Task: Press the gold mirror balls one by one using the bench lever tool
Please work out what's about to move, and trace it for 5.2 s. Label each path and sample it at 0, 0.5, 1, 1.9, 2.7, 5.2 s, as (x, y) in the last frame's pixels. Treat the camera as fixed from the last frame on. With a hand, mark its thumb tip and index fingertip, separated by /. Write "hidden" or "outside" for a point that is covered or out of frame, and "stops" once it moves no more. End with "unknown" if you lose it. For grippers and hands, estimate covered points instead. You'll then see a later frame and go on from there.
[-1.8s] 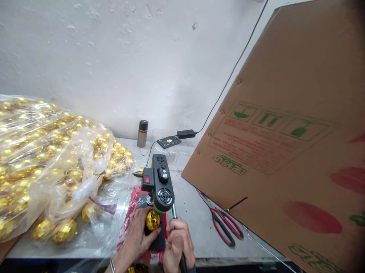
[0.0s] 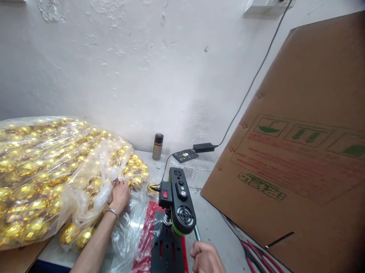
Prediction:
bench press lever with black grip: hidden (215, 268) (216, 272) outside outside hidden
gold mirror ball: (127, 184) (141, 210) (157, 241) (168, 244) (168, 244) hidden
gold mirror ball: (136, 183) (136, 183) (136, 183) (136, 183) (136, 183) (139, 191)
left hand: (126, 188)/(129, 184) (146, 211)/(146, 202) (162, 249)/(157, 228) (172, 250)/(168, 239) (170, 252)/(167, 238) (143, 193)/(143, 189)

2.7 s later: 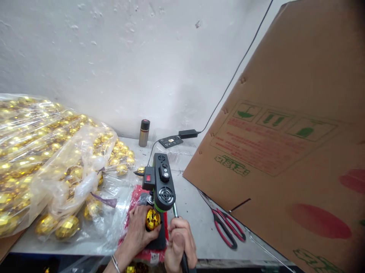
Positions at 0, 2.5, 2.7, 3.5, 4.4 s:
bench press lever with black grip: (181, 245) hidden (185, 232) (189, 240) (182, 248)
gold mirror ball: (122, 170) (124, 176) (125, 186) (150, 219) (153, 220)
left hand: (154, 225)/(152, 214) (129, 178)/(129, 174) (129, 180)/(127, 179) (151, 225)/(151, 208) (156, 225)/(153, 212)

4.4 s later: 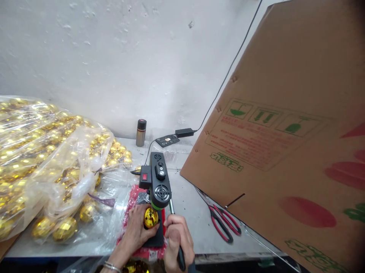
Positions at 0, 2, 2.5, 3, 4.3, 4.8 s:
bench press lever with black grip: (178, 243) (179, 231) (182, 230) (185, 229) (180, 222) (180, 222)
gold mirror ball: (151, 218) (150, 247) hidden hidden hidden hidden
gold mirror ball: (138, 170) (138, 170) (133, 180) (125, 198) hidden hidden
left hand: (154, 223)/(151, 211) (145, 242)/(144, 217) unknown
right hand: (174, 226)/(164, 237) (177, 215)/(165, 230) unknown

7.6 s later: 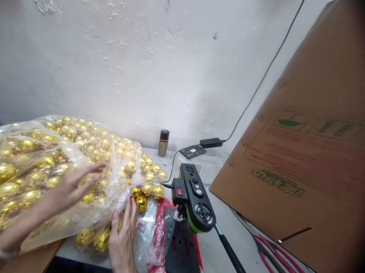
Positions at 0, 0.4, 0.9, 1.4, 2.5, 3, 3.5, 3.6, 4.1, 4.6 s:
bench press lever with black grip: (229, 252) (229, 252) (229, 252) (229, 252) (229, 252) (229, 252) (229, 252) (229, 252) outside outside
large plastic bag of gold balls: (66, 180) (96, 176) stops
gold mirror ball: (141, 203) (141, 203) (141, 203) (139, 207) (172, 232) (176, 233) (179, 239) stops
left hand: (96, 177)/(104, 166) (126, 216)/(139, 212) (119, 227)/(125, 232) (141, 209)/(141, 200) (172, 231)/(163, 221) (177, 238)/(170, 223) (178, 246)/(176, 228) (178, 247)/(176, 228) (181, 250)/(178, 231) (180, 251)/(177, 231)
right hand: (115, 213)/(126, 197) (105, 264)/(99, 254) outside/(113, 250) outside outside unknown

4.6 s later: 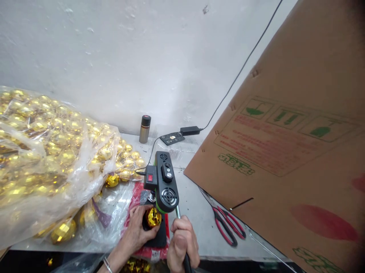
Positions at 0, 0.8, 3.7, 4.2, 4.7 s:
bench press lever with black grip: (184, 246) (179, 247) (188, 233) stops
gold mirror ball: (113, 180) (113, 180) (138, 207) (148, 214) (153, 218)
left hand: (153, 225)/(152, 209) (154, 224)/(153, 208) (139, 201)/(137, 195) (149, 213)/(144, 201) (152, 222)/(150, 207)

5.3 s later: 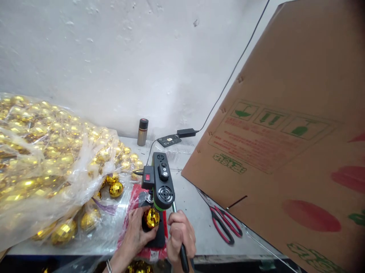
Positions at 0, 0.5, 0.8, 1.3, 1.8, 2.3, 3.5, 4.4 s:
bench press lever with black grip: (181, 243) (180, 242) (180, 242) (170, 240) (182, 235) (186, 236) (180, 244) (179, 244)
gold mirror ball: (152, 218) (151, 218) (150, 219) (149, 219) (138, 269) hidden hidden hidden
gold mirror ball: (116, 190) (116, 190) (116, 190) (116, 190) (116, 190) (122, 190) (152, 219) (152, 218)
left hand: (152, 225)/(150, 210) (152, 225)/(150, 210) (152, 224)/(151, 210) (153, 223)/(151, 208) (130, 212)/(131, 200) (127, 190)/(126, 181) (156, 224)/(152, 212) (154, 224)/(153, 213)
right hand: (178, 227)/(167, 237) (179, 227)/(167, 238) (178, 227)/(166, 235) (172, 231)/(163, 236) (177, 217)/(167, 226) (179, 214)/(169, 228) (178, 225)/(167, 237) (178, 227)/(166, 236)

